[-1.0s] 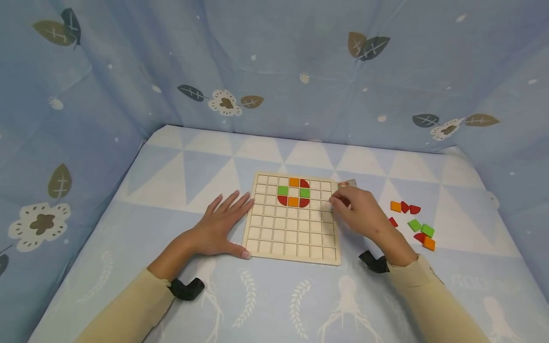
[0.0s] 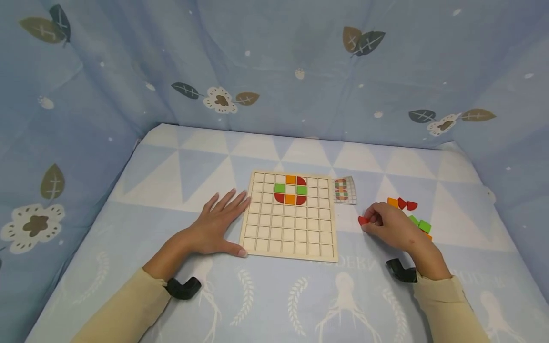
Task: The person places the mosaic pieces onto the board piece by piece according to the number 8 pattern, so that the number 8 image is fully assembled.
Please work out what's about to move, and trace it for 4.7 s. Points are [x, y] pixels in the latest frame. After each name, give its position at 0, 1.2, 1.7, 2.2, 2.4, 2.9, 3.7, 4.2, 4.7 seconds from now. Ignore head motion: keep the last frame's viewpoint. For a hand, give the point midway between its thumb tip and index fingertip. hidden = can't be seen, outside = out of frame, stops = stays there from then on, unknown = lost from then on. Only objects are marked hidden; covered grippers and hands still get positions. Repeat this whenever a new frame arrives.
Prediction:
red quarter-circle mosaic piece: [363, 220] [360, 220] [359, 225] [315, 188] [295, 177] [279, 178] stops
right hand: [362, 225] [358, 221] [357, 223] [315, 185] [295, 174] [278, 175] [278, 180] [306, 187] [367, 201]

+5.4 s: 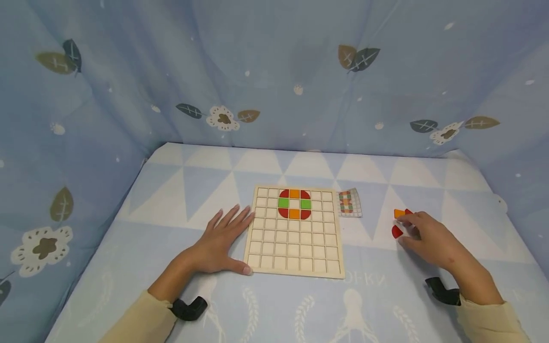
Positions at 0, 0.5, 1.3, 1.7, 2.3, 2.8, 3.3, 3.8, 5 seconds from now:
green square mosaic piece: hidden hidden [424, 233] [423, 233] [422, 235] [418, 240] [410, 240] stops
orange square mosaic piece: [436, 258] [436, 258] [436, 258] [436, 258] [436, 258] [436, 258] [436, 258] [436, 258] [372, 244]
right hand: [398, 232] [412, 225] [426, 237] [425, 237] [422, 239] [417, 241] [414, 239] [424, 250] [370, 247]

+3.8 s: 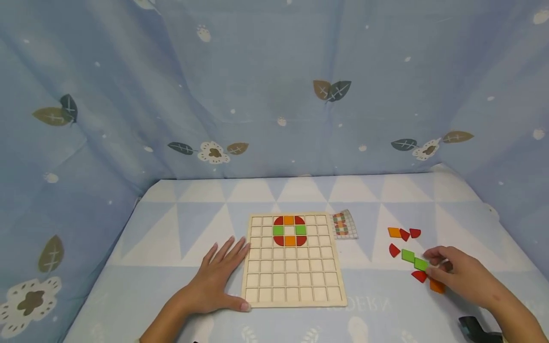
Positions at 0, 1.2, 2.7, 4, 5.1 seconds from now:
orange square mosaic piece: [437, 285] [369, 262] [289, 251] stops
right hand: [423, 264] [368, 265] [289, 250] [365, 253] [388, 256]

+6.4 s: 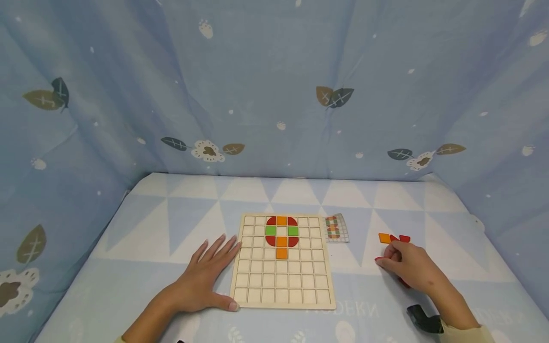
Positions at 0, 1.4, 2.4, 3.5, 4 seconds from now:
red quarter-circle mosaic piece: [379, 259] [301, 249] [293, 253] stops
right hand: [380, 264] [304, 250] [293, 253] [391, 259] [398, 268]

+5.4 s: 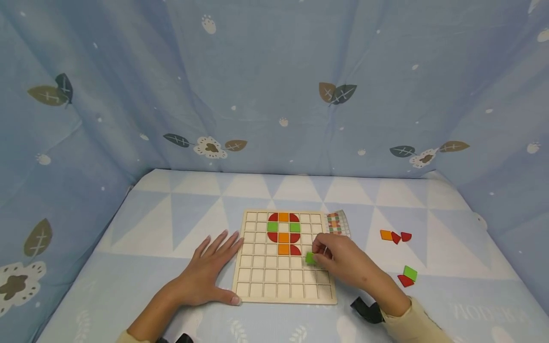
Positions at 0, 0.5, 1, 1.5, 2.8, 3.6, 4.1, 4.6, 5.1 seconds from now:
green square mosaic piece: [311, 258] [295, 261] stops
green square mosaic piece: [410, 273] [410, 273] [410, 273] [410, 273] [406, 272] [386, 270] [347, 269] [323, 271] [323, 273]
right hand: [312, 258] [295, 260] [296, 260] [347, 259] [404, 276] [386, 270] [348, 269] [324, 270] [322, 269]

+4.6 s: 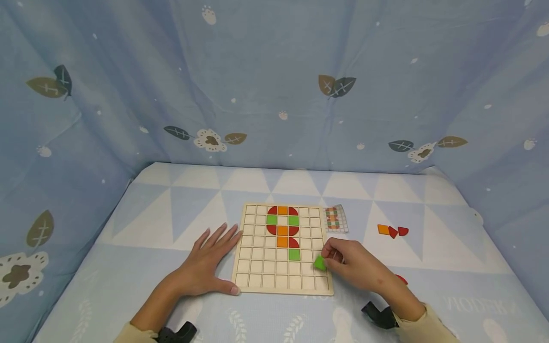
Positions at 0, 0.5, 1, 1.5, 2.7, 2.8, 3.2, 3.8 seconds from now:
green square mosaic piece: [321, 263] [321, 265] [353, 261] stops
red quarter-circle mosaic piece: [393, 232] [393, 232] [393, 232] hidden [385, 244] [385, 244] [384, 244] [368, 251]
right hand: [322, 262] [320, 262] [351, 257] [378, 238] [390, 250] [386, 248] [385, 249] [366, 255]

